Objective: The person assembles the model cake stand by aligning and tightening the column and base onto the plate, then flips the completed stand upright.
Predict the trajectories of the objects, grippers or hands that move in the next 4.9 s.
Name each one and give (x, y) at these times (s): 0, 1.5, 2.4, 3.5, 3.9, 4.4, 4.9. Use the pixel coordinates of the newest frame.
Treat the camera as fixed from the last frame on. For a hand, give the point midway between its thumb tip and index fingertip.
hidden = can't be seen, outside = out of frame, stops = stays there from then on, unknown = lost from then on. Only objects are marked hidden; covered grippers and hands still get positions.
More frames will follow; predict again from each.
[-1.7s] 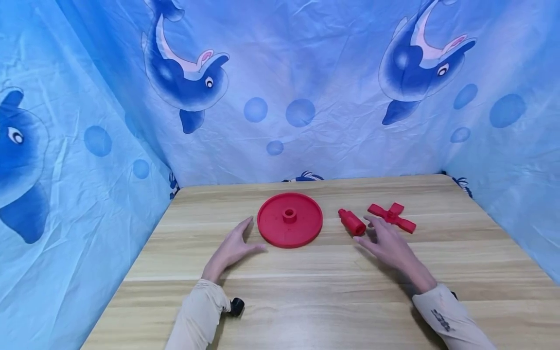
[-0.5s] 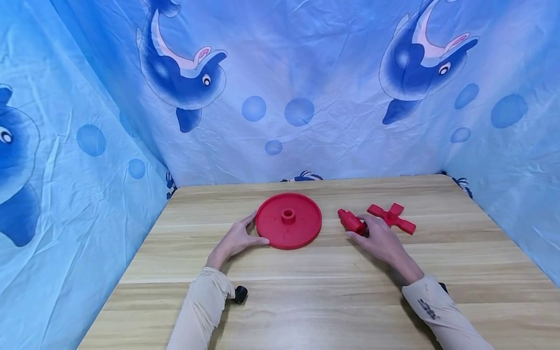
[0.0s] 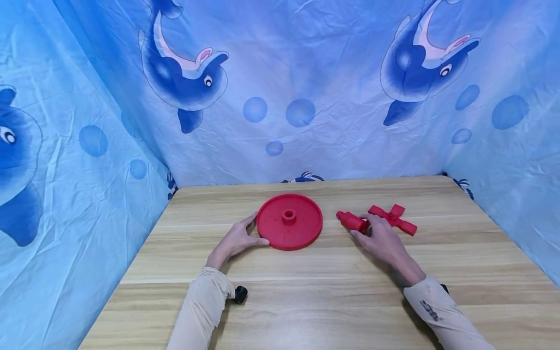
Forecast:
red cylindrical column: (353, 222) (328, 208) (306, 209) (297, 208) (290, 207) (288, 206) (285, 207)
right hand: (353, 227) (329, 210) (306, 210) (293, 204) (284, 200) (281, 199) (275, 200)

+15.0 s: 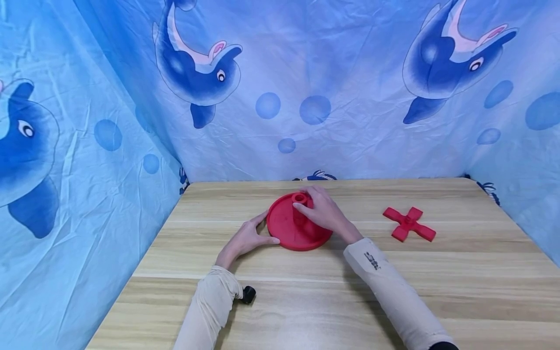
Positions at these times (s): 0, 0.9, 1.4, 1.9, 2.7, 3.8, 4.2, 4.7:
right hand: (292, 200) (292, 200) (292, 200) (291, 199) (291, 200) (321, 204) (346, 205) (379, 205)

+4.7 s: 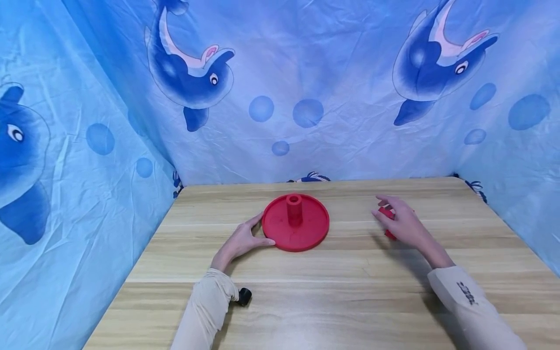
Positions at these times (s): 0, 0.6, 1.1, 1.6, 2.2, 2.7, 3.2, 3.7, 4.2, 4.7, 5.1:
red cross-shaped base: (394, 220) (394, 220) (394, 220) (394, 220) (400, 223) (397, 220) (388, 217) (380, 210) (370, 205) (359, 202) (349, 200)
right hand: (372, 206) (407, 214) (414, 222) (419, 234) (418, 235) (416, 231) (407, 226) (400, 218) (389, 212) (377, 208) (366, 206)

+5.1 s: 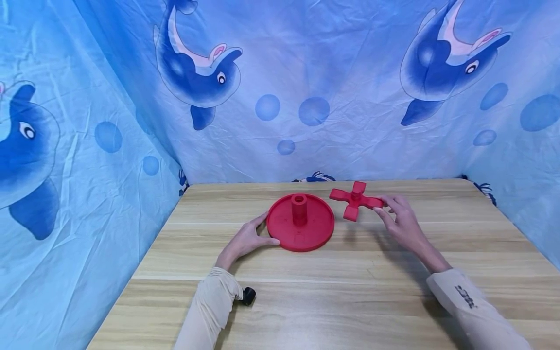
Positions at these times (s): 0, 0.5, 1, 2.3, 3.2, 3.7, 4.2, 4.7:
red cross-shaped base: (355, 199) (345, 199) (335, 198) (312, 190) (298, 201) (300, 194) stops
right hand: (373, 206) (361, 204) (351, 203) (326, 198) (314, 207) (313, 202) (310, 202) (307, 206)

